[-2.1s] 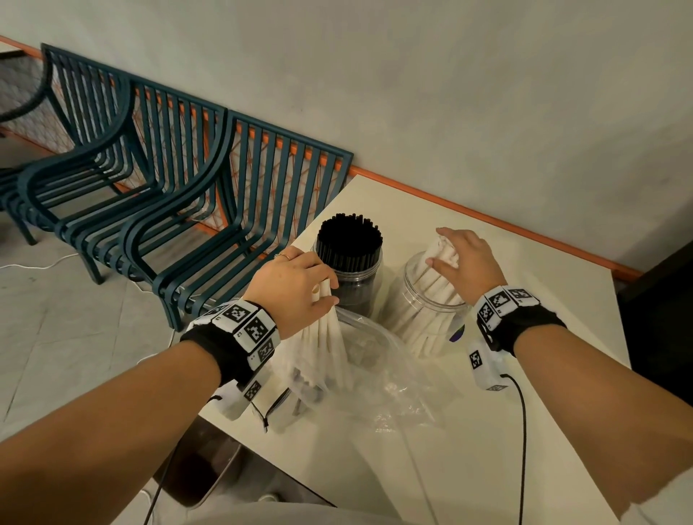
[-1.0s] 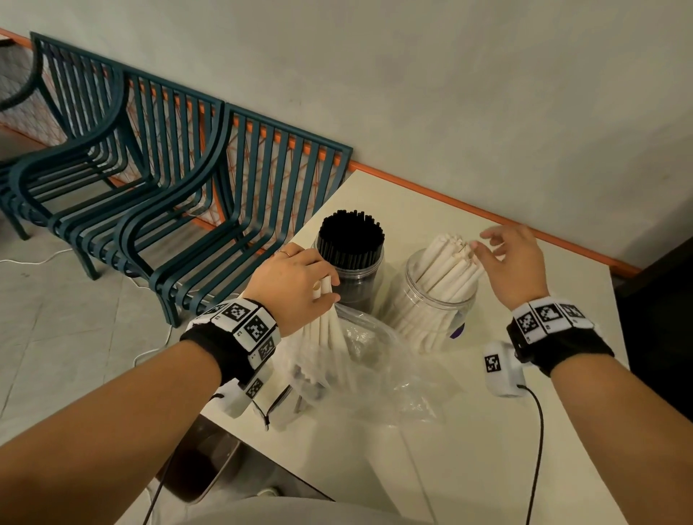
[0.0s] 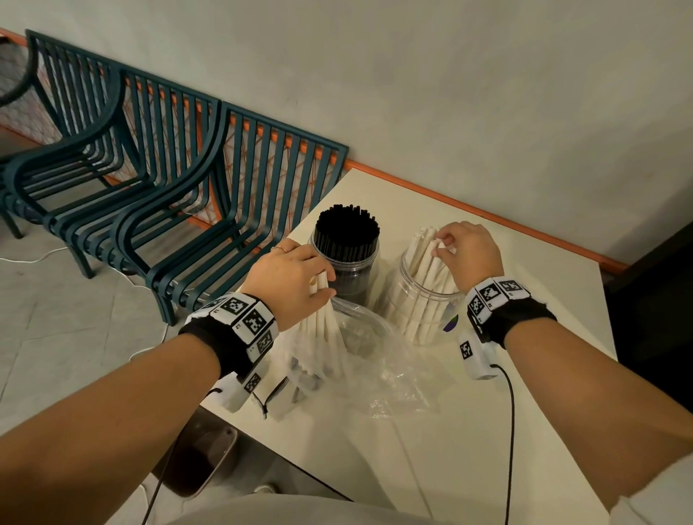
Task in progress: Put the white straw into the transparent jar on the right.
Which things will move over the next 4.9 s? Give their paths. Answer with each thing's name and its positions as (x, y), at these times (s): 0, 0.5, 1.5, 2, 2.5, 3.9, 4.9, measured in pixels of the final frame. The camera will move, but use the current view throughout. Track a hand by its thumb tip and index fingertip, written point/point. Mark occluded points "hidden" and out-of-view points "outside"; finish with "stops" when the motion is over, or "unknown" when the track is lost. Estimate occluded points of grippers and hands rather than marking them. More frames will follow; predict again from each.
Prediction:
bundle of white straws: (318, 325) (320, 323) (322, 320) (322, 322) (319, 320) (314, 310) (315, 321)
left hand: (334, 289)/(333, 277) (336, 287)/(335, 276) (337, 285)/(335, 274) (337, 286)/(335, 275) (334, 285)/(332, 277) (331, 292)/(331, 245) (332, 280)/(335, 267)
right hand: (436, 250)/(438, 239) (460, 257)/(462, 243) (444, 272)/(447, 260) (453, 242)/(451, 243) (401, 267)/(403, 253) (325, 319)/(324, 301) (339, 283)/(347, 267)

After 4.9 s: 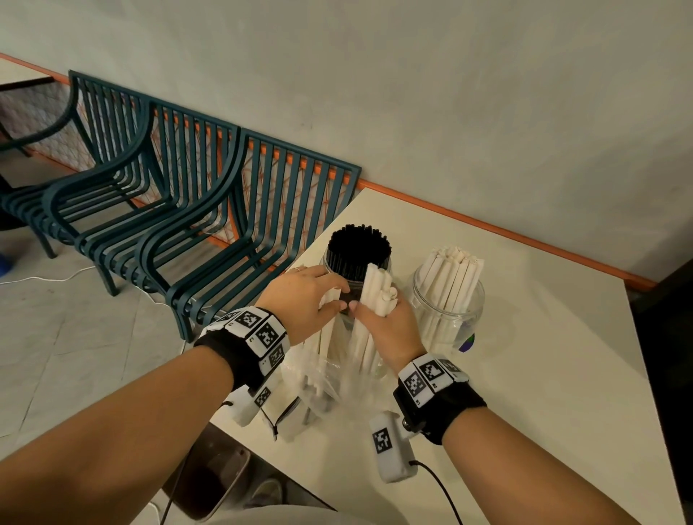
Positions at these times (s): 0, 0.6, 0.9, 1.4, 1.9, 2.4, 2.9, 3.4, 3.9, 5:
bundle of white straws: (327, 341) (330, 344) (330, 345) (329, 342) (331, 341) (329, 339) (327, 339) (328, 339) (325, 339) (312, 324)
handful of white straws: (370, 314) (453, 254) (498, 229) (460, 270) hidden hidden hidden hidden hidden hidden
single white straw: hidden hidden hidden hidden (444, 246) (464, 246) hidden hidden hidden hidden
left hand: (343, 300)/(347, 286) (344, 302)/(346, 290) (344, 303)/(347, 292) (343, 301)/(345, 289) (345, 299)/(345, 288) (343, 295)/(344, 285) (342, 298)/(343, 286) (343, 297)/(344, 285) (340, 297)/(341, 285) (325, 286)/(322, 264)
right hand: (351, 303)/(358, 287) (453, 214)/(462, 208) (491, 188)/(505, 183) (446, 251)/(463, 238) (454, 244)/(459, 230) (474, 222)/(496, 182) (452, 269)/(456, 247) (430, 266)/(457, 232) (433, 253)/(450, 238) (332, 344)/(332, 324)

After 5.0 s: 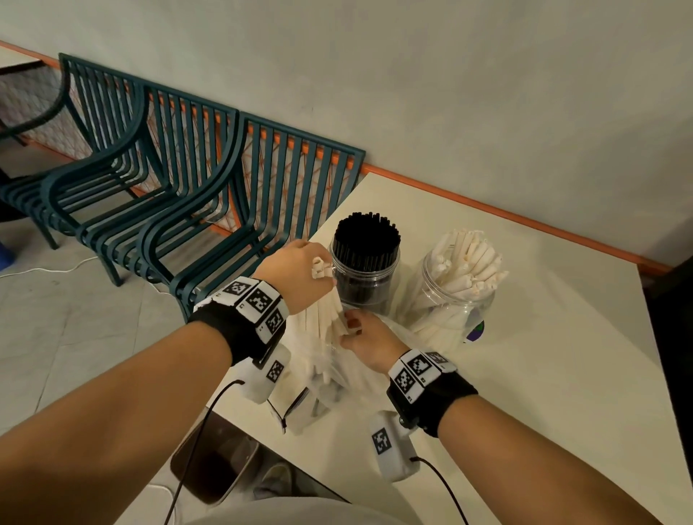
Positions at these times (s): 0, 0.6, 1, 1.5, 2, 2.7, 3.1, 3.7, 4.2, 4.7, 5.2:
bundle of white straws: (321, 317) (323, 325) (328, 321) stops
handful of white straws: hidden (346, 313) (369, 306) (450, 266) (537, 191) (480, 261) hidden hidden hidden hidden hidden
single white straw: hidden hidden hidden hidden hidden hidden (446, 244) (494, 234) (515, 217) (492, 214) hidden
left hand: (333, 278)/(329, 255) (338, 288)/(350, 271) (343, 275)/(350, 268) (343, 271)/(346, 268) (343, 269)/(348, 267) stops
right hand: (340, 336)/(339, 316) (324, 335)/(336, 299) (348, 305)/(353, 291) (447, 239)/(451, 231) (530, 167)/(541, 160) (492, 225)/(518, 206) (454, 238)/(466, 193) (518, 212)/(518, 176) (560, 183)/(590, 138) (523, 180)/(536, 139) (452, 255)/(440, 244)

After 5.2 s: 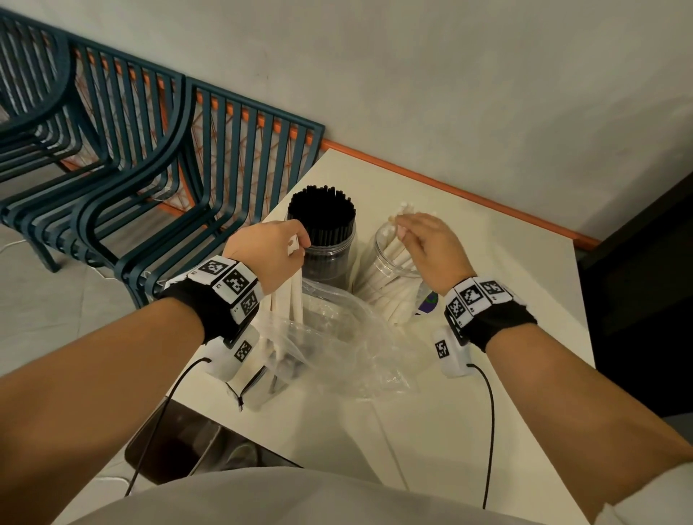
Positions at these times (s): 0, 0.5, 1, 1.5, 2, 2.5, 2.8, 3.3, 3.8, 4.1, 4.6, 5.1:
clear plastic packaging bag: (340, 342) (340, 342) (340, 342) (340, 342) (340, 342) (325, 330) (338, 332) (355, 344) stops
bundle of white straws: (287, 299) (286, 296) (281, 296) (281, 295) (284, 296) (288, 302) (305, 306) (307, 310) (296, 308) (295, 308) (290, 316) (292, 316)
handful of white straws: hidden hidden hidden hidden hidden hidden hidden (333, 290) (329, 291) (343, 295) (468, 183) (414, 227)
left hand: (300, 242)/(305, 239) (297, 241)/(301, 239) (290, 241)/(296, 239) (291, 241)/(294, 239) (294, 243)/(297, 240) (300, 259)/(298, 253) (321, 277)/(322, 257) (341, 299)/(331, 250) (312, 290)/(312, 269) (314, 281)/(307, 269) (307, 278)/(311, 273) (310, 278)/(312, 272)
right hand: (405, 228)/(394, 217) (397, 258)/(423, 213) (381, 241)/(393, 216) (413, 195)/(419, 184) (387, 216)/(418, 178) (344, 356)/(361, 344) (365, 356)/(376, 342) (292, 317)/(321, 260) (300, 300)/(308, 279) (324, 283)/(325, 278) (466, 148)/(480, 143) (412, 191)/(455, 145)

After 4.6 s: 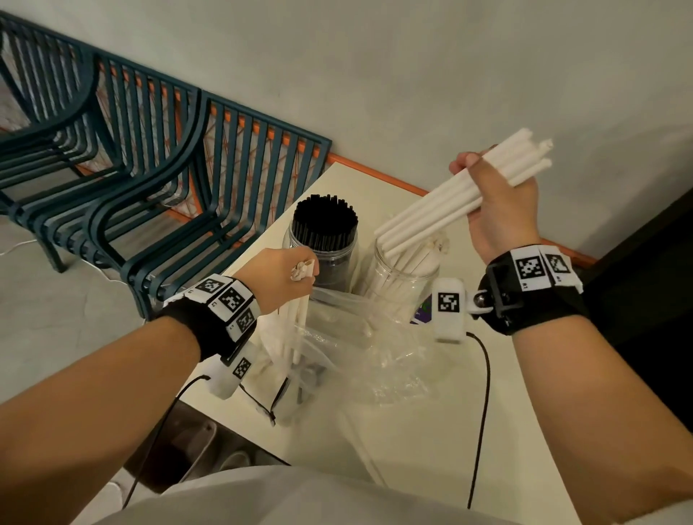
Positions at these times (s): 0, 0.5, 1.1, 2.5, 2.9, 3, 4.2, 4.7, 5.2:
clear plastic packaging bag: (355, 349) (355, 349) (355, 349) (355, 349) (355, 349) (355, 349) (307, 343) (320, 342) (353, 335)
bundle of white straws: (292, 316) (294, 317) (291, 316) (293, 312) (291, 294) (288, 296) (359, 281) (382, 321) (483, 243)
handful of white straws: (463, 195) (413, 237) hidden hidden hidden hidden hidden hidden hidden
left hand: (310, 280)/(314, 276) (313, 281)/(315, 275) (308, 280)/(309, 274) (311, 275)/(313, 269) (310, 298)/(308, 242) (287, 306)/(303, 246) (266, 313)/(287, 299) (292, 359)/(284, 292) (305, 311)/(306, 277)
right hand: (463, 163)/(475, 159) (413, 202)/(453, 161) (386, 242)/(406, 194) (385, 237)/(393, 197) (302, 317)/(314, 263) (290, 322)/(309, 265) (342, 272)/(350, 261) (355, 332)/(364, 321) (435, 255)/(442, 241)

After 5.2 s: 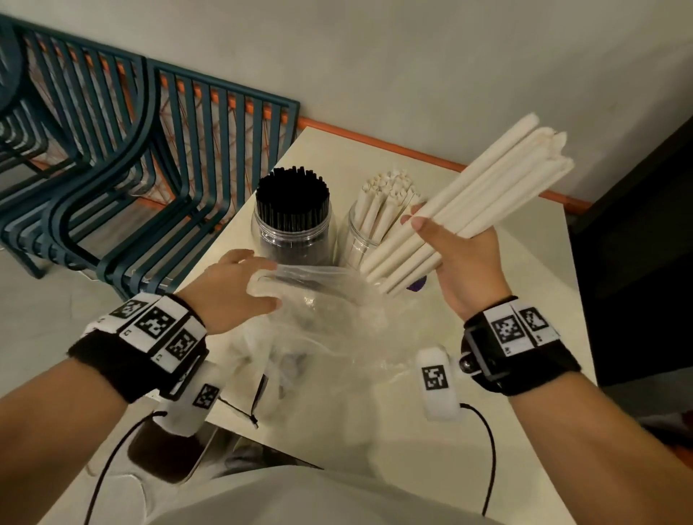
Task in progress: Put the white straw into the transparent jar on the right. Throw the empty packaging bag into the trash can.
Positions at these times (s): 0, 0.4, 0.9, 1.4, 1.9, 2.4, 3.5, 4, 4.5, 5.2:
clear plastic packaging bag: (336, 319) (346, 333) (346, 333) (346, 333) (346, 333) (346, 333) (346, 333) (346, 333) (346, 333) (322, 329)
bundle of white straws: (466, 206) (451, 152) (414, 184) (405, 195) (386, 210) (381, 216) (393, 215) (393, 215) (383, 224) (383, 224)
left hand: (280, 302)/(278, 263) (366, 258)/(372, 223) (360, 225)/(367, 213) (374, 213)/(377, 183) (362, 199)/(365, 190) (373, 189)/(377, 187) (395, 157)/(375, 156) (396, 167)/(397, 171) (371, 175)/(374, 165) (248, 276)/(243, 276)
right hand: (413, 226)/(419, 209) (407, 160)/(415, 151) (371, 204)/(411, 183) (389, 220)/(413, 198) (393, 211)/(419, 168) (398, 188)/(389, 160) (387, 238)/(434, 176) (374, 240)/(413, 179) (385, 226)/(416, 166) (415, 299)/(404, 302)

